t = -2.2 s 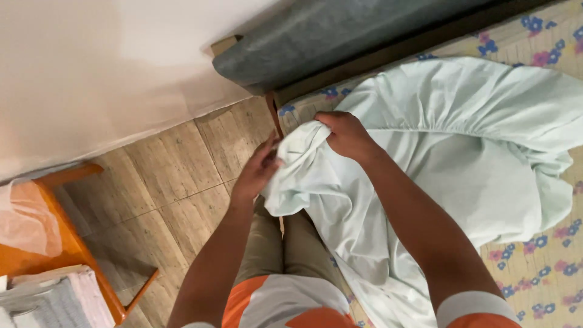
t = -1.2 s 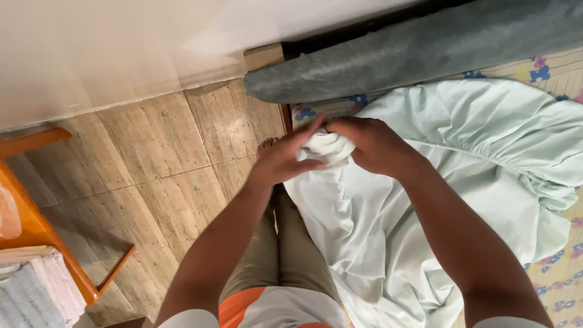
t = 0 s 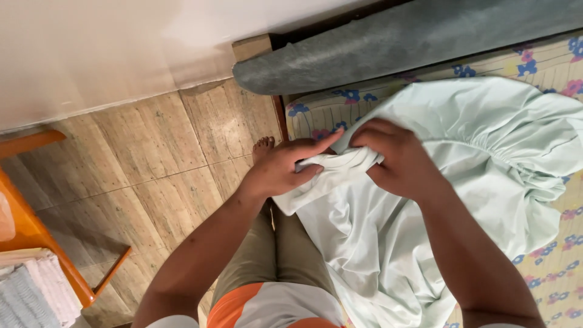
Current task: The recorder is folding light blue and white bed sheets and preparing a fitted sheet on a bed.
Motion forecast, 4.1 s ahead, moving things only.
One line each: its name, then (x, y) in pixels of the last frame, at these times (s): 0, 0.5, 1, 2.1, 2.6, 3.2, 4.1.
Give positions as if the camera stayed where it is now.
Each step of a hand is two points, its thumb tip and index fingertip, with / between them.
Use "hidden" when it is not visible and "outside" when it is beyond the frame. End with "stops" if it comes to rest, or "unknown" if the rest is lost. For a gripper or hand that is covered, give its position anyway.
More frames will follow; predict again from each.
light blue fitted sheet: (414, 196) (414, 188) (412, 174) (403, 182) (435, 173) (439, 174) (425, 181)
left hand: (322, 172)/(343, 134) (315, 189)/(325, 142) (297, 142)/(291, 106) (280, 103)/(282, 91) (311, 128)/(311, 121) (311, 127)/(301, 119) (303, 142)/(298, 135)
right hand: (367, 160)/(356, 147) (391, 134)/(383, 121) (342, 127)/(339, 115) (360, 95)/(366, 101) (462, 55)/(479, 43) (386, 222)/(394, 228) (418, 69)/(425, 57)

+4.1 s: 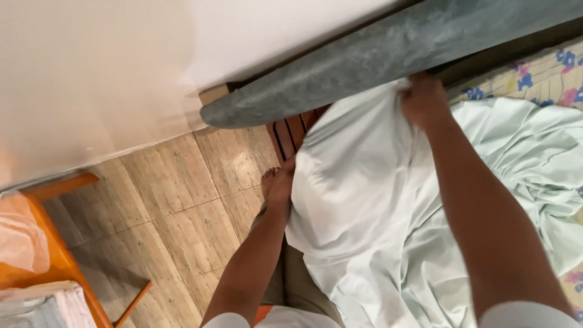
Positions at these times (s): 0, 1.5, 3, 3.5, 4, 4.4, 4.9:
light blue fitted sheet: (414, 200) (426, 240) outside outside outside outside outside
left hand: (295, 170)/(292, 164) (299, 256)/(292, 225) outside outside outside outside outside
right hand: (391, 96)/(397, 84) (338, 296)/(331, 294) outside outside outside outside outside

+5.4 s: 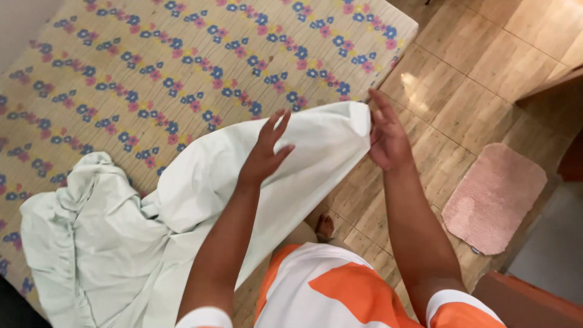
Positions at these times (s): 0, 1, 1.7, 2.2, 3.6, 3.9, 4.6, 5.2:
light blue fitted sheet: (187, 223) (229, 147) (267, 123) (292, 101) (396, 40) outside outside outside
left hand: (294, 149)/(290, 117) (292, 95)/(299, 74) (320, 61)/(336, 32) outside (429, 8)/outside outside outside outside
right hand: (378, 110)/(369, 89) (361, 55)/(348, 44) (377, 49)/(373, 45) (385, 49)/(383, 43) outside outside outside outside

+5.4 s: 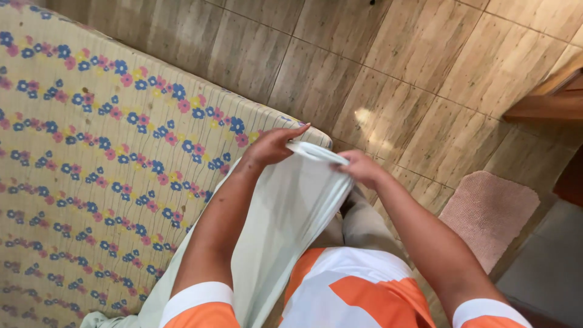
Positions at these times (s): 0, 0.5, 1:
light blue fitted sheet: (264, 232) (268, 200) (277, 183)
left hand: (292, 153)/(307, 127) (317, 138)/(328, 114) (291, 121)/(305, 103)
right hand: (332, 169)/(331, 167) (344, 140)/(343, 141) (317, 134)/(314, 132)

